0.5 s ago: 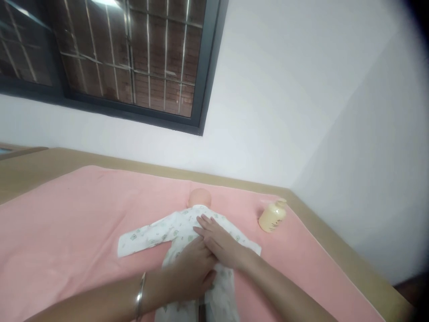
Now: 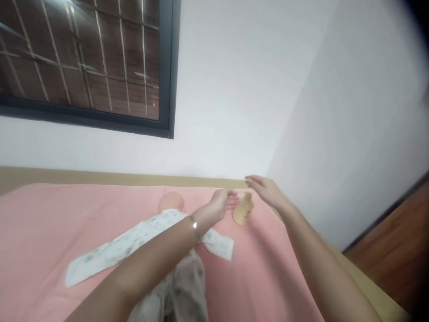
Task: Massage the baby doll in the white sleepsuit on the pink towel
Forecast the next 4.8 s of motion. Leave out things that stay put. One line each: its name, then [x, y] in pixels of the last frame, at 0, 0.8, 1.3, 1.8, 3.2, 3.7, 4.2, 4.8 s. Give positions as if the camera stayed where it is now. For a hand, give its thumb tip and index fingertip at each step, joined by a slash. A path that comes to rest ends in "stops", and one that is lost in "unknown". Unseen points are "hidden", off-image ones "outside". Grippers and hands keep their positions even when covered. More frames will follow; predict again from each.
baby doll in white sleepsuit: [171, 255] [171, 255] [171, 255] [171, 255] [171, 255] [171, 255] [171, 255] [145, 264]
left hand: [232, 192]/[237, 193] [236, 188]/[245, 191] [235, 184]/[245, 188] [164, 198]/[177, 188] [161, 207]/[180, 200] [154, 200]/[169, 187] [157, 189]/[172, 183] [167, 278]/[177, 267]
right hand: [248, 179]/[244, 178] [239, 186]/[237, 190] [237, 179]/[235, 174] [133, 223]/[146, 186] [115, 238]/[126, 216] [132, 231]/[137, 204] [135, 219]/[142, 192] [168, 234]/[162, 222]

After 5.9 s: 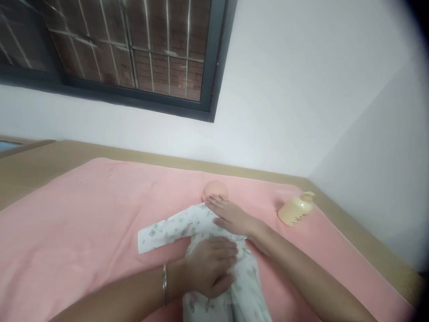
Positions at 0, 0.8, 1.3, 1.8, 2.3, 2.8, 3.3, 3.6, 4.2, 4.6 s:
baby doll in white sleepsuit: [216, 249] [224, 258] [222, 261] [222, 255] [225, 258] [226, 255] [228, 266] [225, 265] [224, 259] [225, 257]
left hand: [233, 277]/[245, 263] [235, 276]/[247, 265] [232, 275]/[247, 264] [230, 275]/[244, 264] [229, 274]/[244, 265] [235, 277]/[246, 265] [231, 255]/[238, 248] [220, 210]/[212, 207] [210, 203]/[207, 209] [208, 215]/[208, 214]
right hand: [214, 221]/[206, 204] [221, 233]/[213, 212] [210, 219]/[203, 204] [205, 221]/[198, 209] [203, 224]/[196, 218] [208, 231]/[198, 232] [231, 227]/[224, 212] [229, 219]/[229, 210] [228, 210]/[226, 214] [229, 205]/[228, 210]

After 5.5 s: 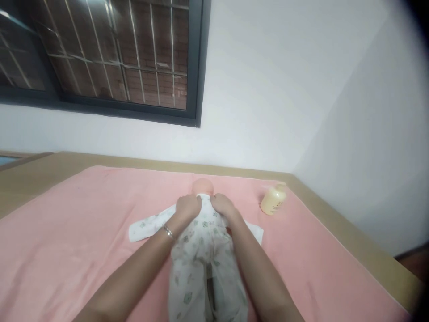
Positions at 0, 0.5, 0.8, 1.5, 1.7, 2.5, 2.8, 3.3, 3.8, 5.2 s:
left hand: [200, 199]/[196, 203] [197, 194]/[194, 201] [200, 218]/[194, 206] [200, 210]/[195, 207] [198, 196]/[196, 204] [197, 195]/[195, 203] [204, 227]/[194, 209] [200, 194]/[193, 201] [201, 201]/[195, 202] unknown
right hand: [214, 196]/[213, 201] [207, 206]/[211, 197] [213, 195]/[212, 198] [208, 202]/[212, 201] [203, 213]/[211, 202] [206, 210]/[213, 201] [210, 192]/[211, 203] [205, 215]/[215, 203] [208, 207]/[212, 202] [206, 216]/[214, 204]

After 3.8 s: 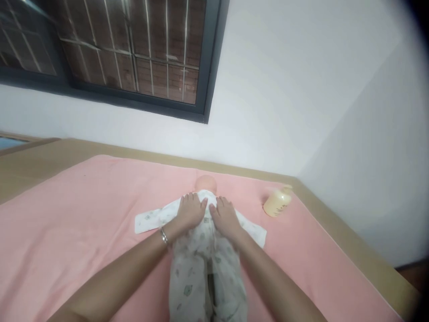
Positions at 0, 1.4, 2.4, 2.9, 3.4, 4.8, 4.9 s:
right hand: [212, 204]/[216, 200] [209, 213]/[217, 202] [211, 191]/[214, 200] [213, 192]/[215, 201] [213, 191]/[216, 201] [213, 207]/[216, 200] [216, 199]/[215, 197]

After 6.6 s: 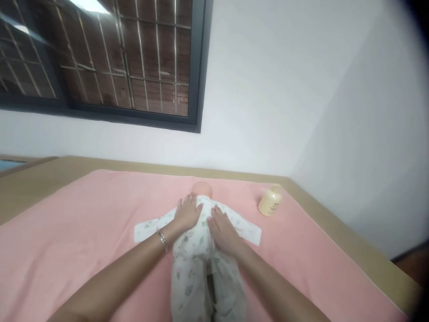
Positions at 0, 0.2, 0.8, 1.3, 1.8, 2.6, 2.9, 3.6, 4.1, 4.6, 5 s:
left hand: [201, 205]/[196, 196] [204, 214]/[198, 202] [201, 205]/[194, 198] [201, 203]/[194, 198] [207, 226]/[201, 212] [206, 228]/[198, 214] unknown
right hand: [209, 217]/[211, 208] [209, 208]/[212, 203] [209, 211]/[211, 204] [210, 214]/[214, 206] [211, 203]/[213, 198] [210, 197]/[211, 206] [205, 218]/[211, 206] [208, 212]/[212, 203] [209, 197]/[211, 206] stops

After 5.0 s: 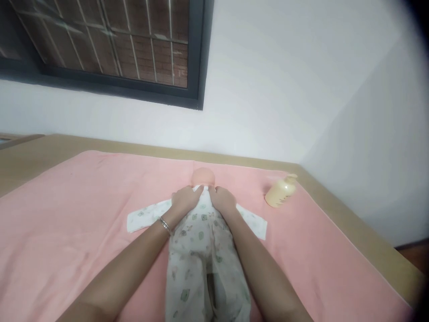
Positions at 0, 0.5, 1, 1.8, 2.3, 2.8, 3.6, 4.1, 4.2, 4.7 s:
left hand: [202, 185]/[194, 192] [202, 185]/[194, 192] [202, 185]/[194, 193] [206, 228]/[199, 207] [200, 208]/[194, 195] [197, 191]/[192, 189] [206, 216]/[199, 199] [201, 197]/[198, 192] [207, 208]/[201, 197] [198, 193]/[196, 191]
right hand: [211, 185]/[214, 193] [211, 185]/[214, 193] [211, 186]/[214, 194] [209, 188]/[210, 191] [212, 193]/[211, 190] [208, 203]/[213, 193] [215, 188]/[215, 189] [213, 197]/[211, 191] [213, 192]/[211, 190] [212, 200]/[212, 193]

